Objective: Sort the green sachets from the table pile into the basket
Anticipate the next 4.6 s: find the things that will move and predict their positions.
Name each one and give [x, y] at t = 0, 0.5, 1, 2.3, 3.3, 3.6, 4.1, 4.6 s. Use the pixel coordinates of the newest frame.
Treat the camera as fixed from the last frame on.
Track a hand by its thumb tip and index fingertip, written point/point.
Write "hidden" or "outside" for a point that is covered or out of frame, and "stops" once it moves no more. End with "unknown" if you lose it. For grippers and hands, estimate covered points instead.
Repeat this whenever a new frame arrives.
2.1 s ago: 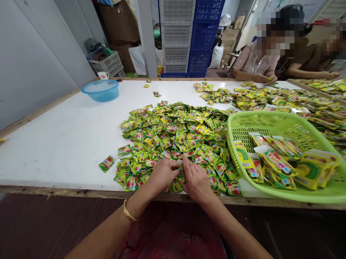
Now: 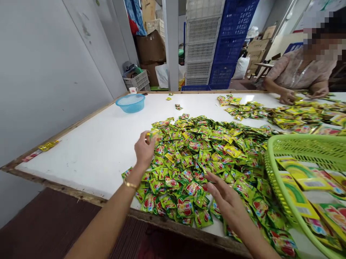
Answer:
yellow-green pouch with white flap: hidden [208, 183] [213, 191] [206, 190] [204, 191] [204, 191] [204, 197] [202, 201]
small yellow sachet: [153, 135] [155, 145] [158, 157] [201, 174] hidden hidden hidden hidden
left hand: [156, 141]/[154, 135] [175, 156]/[170, 152] [162, 156]/[158, 156] [206, 180]/[207, 173] [203, 176]/[206, 168] [204, 182]/[209, 177] [205, 190]/[211, 191] [206, 195]/[205, 205]
right hand: [209, 182]/[204, 172] [208, 192]/[213, 174] [215, 201]/[219, 181] [210, 200]/[214, 179] [208, 199]/[214, 180] [208, 200]/[214, 180] [207, 205]/[210, 184] [207, 210]/[211, 189]

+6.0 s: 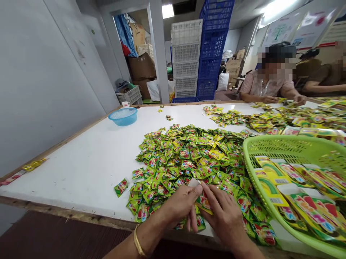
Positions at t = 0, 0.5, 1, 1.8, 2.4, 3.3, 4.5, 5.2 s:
yellow-green pouch with white flap: [201, 197] [238, 183] [284, 164] stops
yellow-green pouch with white flap: hidden hidden hidden [213, 192] [224, 194] [199, 199] [202, 205] [200, 206]
left hand: [204, 188]/[209, 201] [157, 139]/[157, 133] [160, 136]/[156, 128] [188, 154]/[186, 156] [216, 156]/[212, 147] [193, 184]/[192, 177] [195, 196]/[198, 199] [197, 203]/[191, 205]

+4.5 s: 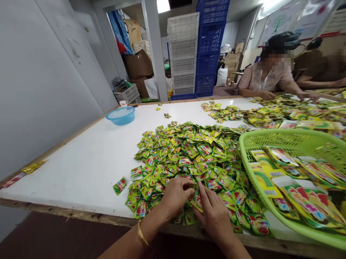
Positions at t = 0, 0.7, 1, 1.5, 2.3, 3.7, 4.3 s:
left hand: [191, 191]/[194, 193] [193, 197]/[188, 199] [189, 190]/[192, 192] [125, 182]/[122, 175] [177, 148]/[174, 139] [217, 164]/[216, 151] [194, 154]/[194, 143]
right hand: [194, 203]/[198, 182] [193, 204]/[197, 183] [201, 197]/[205, 178] [217, 198]/[216, 181] [199, 207]/[199, 192] [203, 203]/[203, 192] [207, 205]/[203, 192]

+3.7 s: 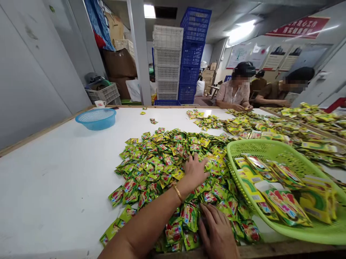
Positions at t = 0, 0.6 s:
left hand: [210, 173]/[207, 160] [186, 164]/[185, 152]

